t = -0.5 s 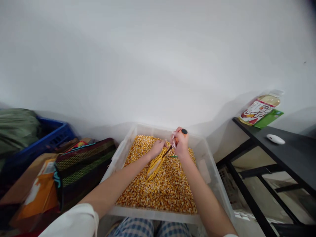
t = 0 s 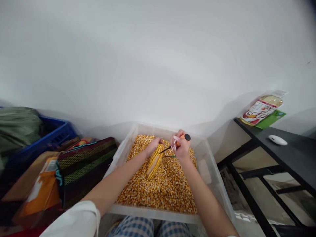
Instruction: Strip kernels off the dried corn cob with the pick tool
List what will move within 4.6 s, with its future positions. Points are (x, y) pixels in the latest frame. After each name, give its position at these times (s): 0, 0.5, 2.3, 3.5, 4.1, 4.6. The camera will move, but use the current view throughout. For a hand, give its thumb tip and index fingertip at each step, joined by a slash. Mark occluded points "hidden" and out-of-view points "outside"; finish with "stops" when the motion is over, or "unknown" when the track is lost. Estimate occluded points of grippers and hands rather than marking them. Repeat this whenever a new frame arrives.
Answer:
orange-handled pick tool: (175, 145) (173, 143) (176, 144) (176, 146) (186, 147) (190, 145)
right hand: (176, 138)/(179, 141) (174, 136)/(177, 138) (181, 132)/(183, 136) (180, 141)/(182, 145) (193, 136)/(193, 141) (202, 138)/(202, 143)

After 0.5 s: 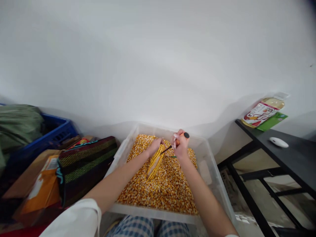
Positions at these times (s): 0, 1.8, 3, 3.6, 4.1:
orange-handled pick tool: (175, 144) (177, 144) (178, 146) (187, 147) (191, 145)
right hand: (176, 136)/(178, 139) (182, 132)/(184, 136) (181, 142)/(183, 145) (195, 136)/(194, 142) (204, 139)/(203, 144)

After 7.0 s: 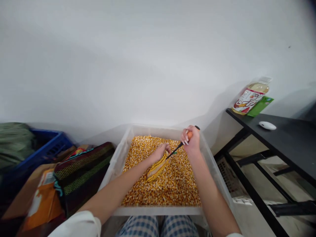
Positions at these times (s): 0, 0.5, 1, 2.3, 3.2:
orange-handled pick tool: (183, 143) (188, 140) (189, 143) (193, 145) (192, 151)
left hand: (167, 143)/(170, 153) (165, 144)/(168, 152) (166, 144)/(168, 145) (166, 142)/(168, 150) (179, 155)/(179, 160)
right hand: (187, 128)/(189, 134) (201, 132)/(201, 137) (200, 131)/(199, 137) (204, 138)/(203, 142) (198, 142)/(199, 145)

